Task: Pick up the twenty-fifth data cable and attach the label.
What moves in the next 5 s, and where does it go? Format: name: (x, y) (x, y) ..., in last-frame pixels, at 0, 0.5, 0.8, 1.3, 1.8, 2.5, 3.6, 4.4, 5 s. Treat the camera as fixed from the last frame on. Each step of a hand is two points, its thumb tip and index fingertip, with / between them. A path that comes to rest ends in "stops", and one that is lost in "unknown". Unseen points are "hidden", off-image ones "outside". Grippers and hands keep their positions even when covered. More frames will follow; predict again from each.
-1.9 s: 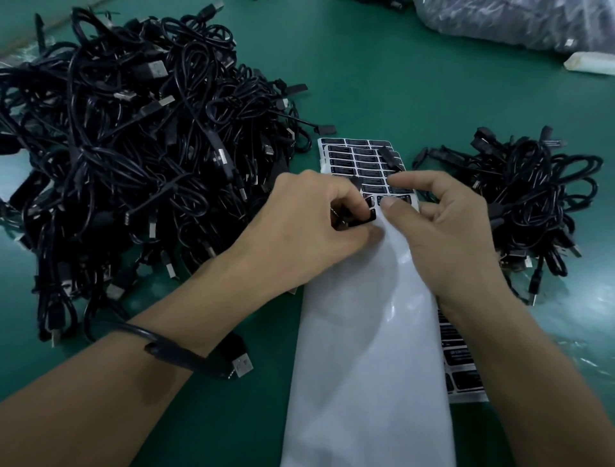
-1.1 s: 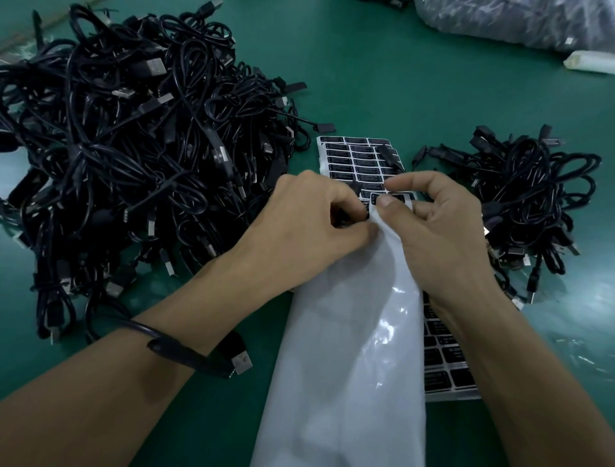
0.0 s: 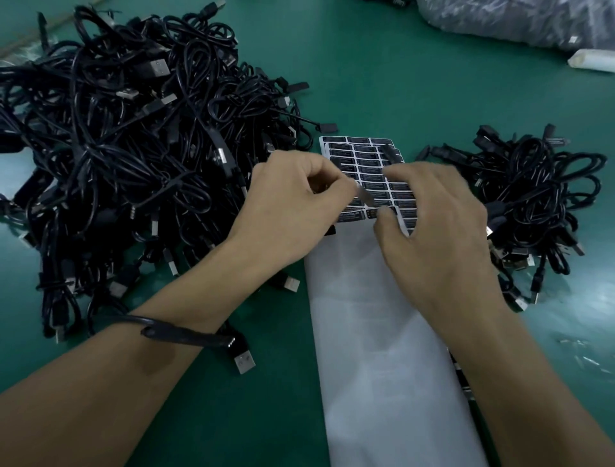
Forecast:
black USB data cable: (330, 229) (327, 189) (332, 229) (335, 229) (365, 190) (340, 228) stops
small black label: (365, 195) (368, 187) (392, 172) (387, 170) (385, 170) (377, 178) stops
left hand: (351, 178)/(355, 198) (371, 177)/(367, 202) (356, 200)/(359, 194) (358, 181)/(363, 184) (353, 191)/(359, 211) (366, 208)/(376, 200) (367, 209)/(374, 195) (371, 205)/(376, 194) (372, 206)/(373, 198)
right hand: (382, 207)/(385, 171) (372, 197)/(373, 197) (394, 177)/(395, 176) (394, 180)/(391, 181) (387, 180)/(383, 181) (377, 182)/(378, 180) stops

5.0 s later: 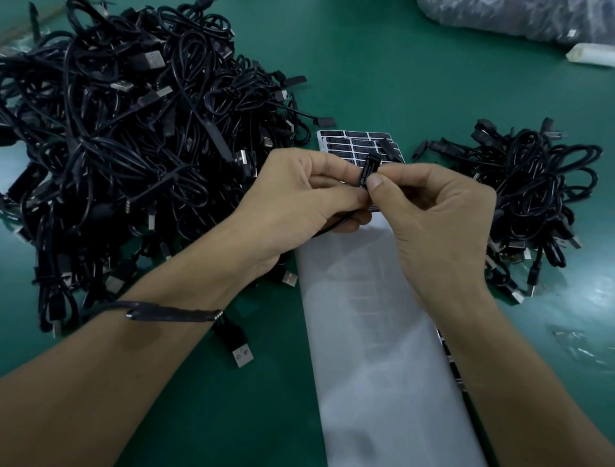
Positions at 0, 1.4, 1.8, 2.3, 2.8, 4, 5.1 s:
black USB data cable: (336, 223) (337, 222) (336, 225) (335, 225) (366, 185) stops
small black label: (369, 170) (382, 166) (382, 169) (385, 171) (368, 182) (372, 176) (375, 173)
left hand: (368, 199)/(369, 191) (367, 200)/(370, 193) (371, 198)/(368, 196) (367, 199)/(366, 195) (360, 199)/(364, 188) (358, 200)/(358, 180) (364, 199)/(364, 188)
right hand: (370, 175)/(374, 169) (370, 168)/(386, 147) (379, 167)/(390, 146) (376, 174)/(383, 145) (379, 177)/(379, 163) (384, 172)/(389, 159) (374, 173)/(418, 160)

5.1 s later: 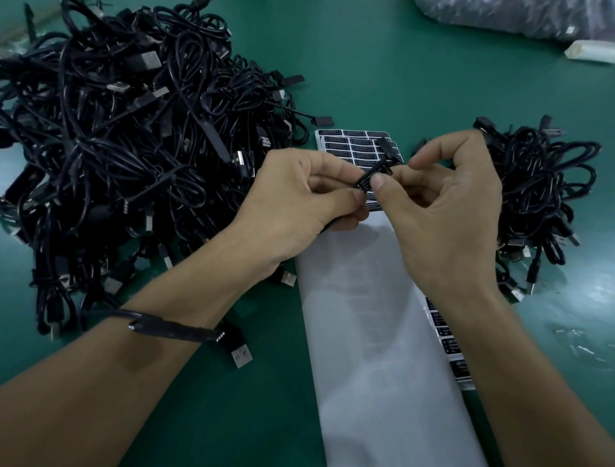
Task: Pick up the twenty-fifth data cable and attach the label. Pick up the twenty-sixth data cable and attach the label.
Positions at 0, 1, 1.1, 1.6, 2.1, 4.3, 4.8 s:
black USB data cable: (365, 180) (371, 176) (370, 177) (369, 175) (373, 181) (540, 180) (540, 180)
black USB data cable: (282, 276) (282, 276) (282, 276) (282, 276) (282, 276) (282, 276) (275, 215)
left hand: (363, 199)/(363, 188) (359, 197)/(367, 190) (357, 196)/(367, 191) (356, 197)/(363, 190) (371, 188)/(370, 192) unknown
right hand: (373, 173)/(417, 160) (366, 177)/(403, 171) (364, 177)/(401, 166) (361, 176)/(408, 137) (380, 161)/(373, 174) unknown

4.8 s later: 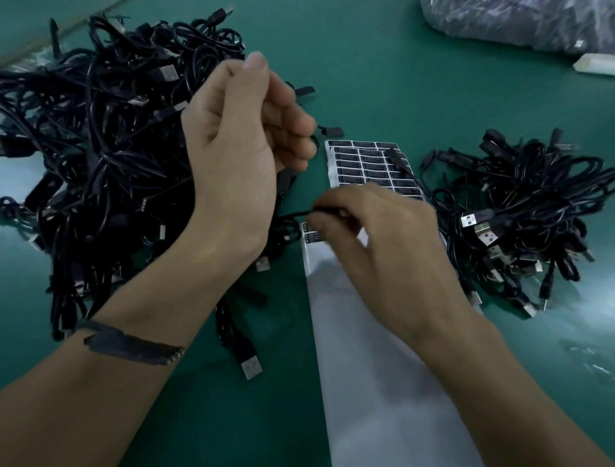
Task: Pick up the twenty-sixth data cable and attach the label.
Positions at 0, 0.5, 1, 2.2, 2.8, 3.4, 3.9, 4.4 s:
white label backing sheet: (380, 358) (380, 358) (380, 358) (363, 342) (340, 343) (325, 342) (314, 342) (314, 343)
black USB data cable: hidden hidden (269, 99) (375, 193) (364, 212) (365, 212) (361, 222) (363, 220)
black USB data cable: (286, 226) (283, 253) (297, 301) stops
left hand: (257, 72)/(285, 113) (314, 125)/(323, 140) (285, 151)/(288, 116) (361, 186)/(337, 194) (378, 225)/(356, 216) (382, 220)/(359, 215) (366, 225)/(369, 218) (368, 225)/(363, 216)
right hand: (312, 213)/(315, 220) (296, 265)/(295, 271) (308, 258)/(324, 243) (379, 204)/(387, 192) (390, 196)/(381, 186) (389, 198)/(379, 191) (371, 206)/(376, 203) (373, 203)/(390, 197)

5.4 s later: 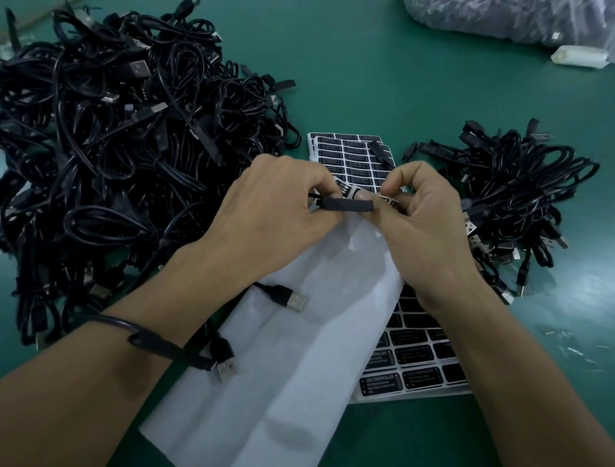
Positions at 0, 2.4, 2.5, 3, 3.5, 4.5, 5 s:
white label backing sheet: (288, 337) (309, 338) stops
black USB data cable: (343, 204) hidden hidden (381, 155) (363, 183) (338, 233) (339, 233)
small black label: (365, 195) hidden hidden (486, 79) (424, 93) (377, 157) (369, 157)

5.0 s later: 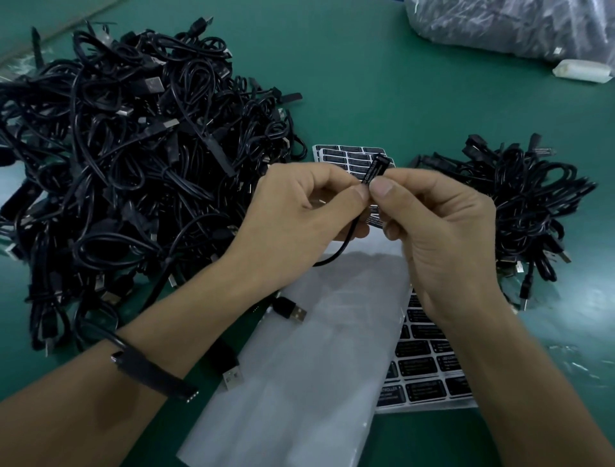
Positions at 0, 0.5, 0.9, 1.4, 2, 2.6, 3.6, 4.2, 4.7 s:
small black label: (375, 171) (376, 177) (398, 166) (371, 182) stops
left hand: (359, 192)/(364, 203) (356, 196)/(361, 208) (361, 209)/(349, 174) (369, 218)/(374, 191) (373, 219)/(373, 192) (370, 218)/(369, 194) stops
right hand: (375, 185)/(374, 179) (379, 181)/(377, 184) (401, 171)/(397, 181) (380, 179)/(371, 187) (376, 182)/(370, 193) (373, 178)/(373, 188) stops

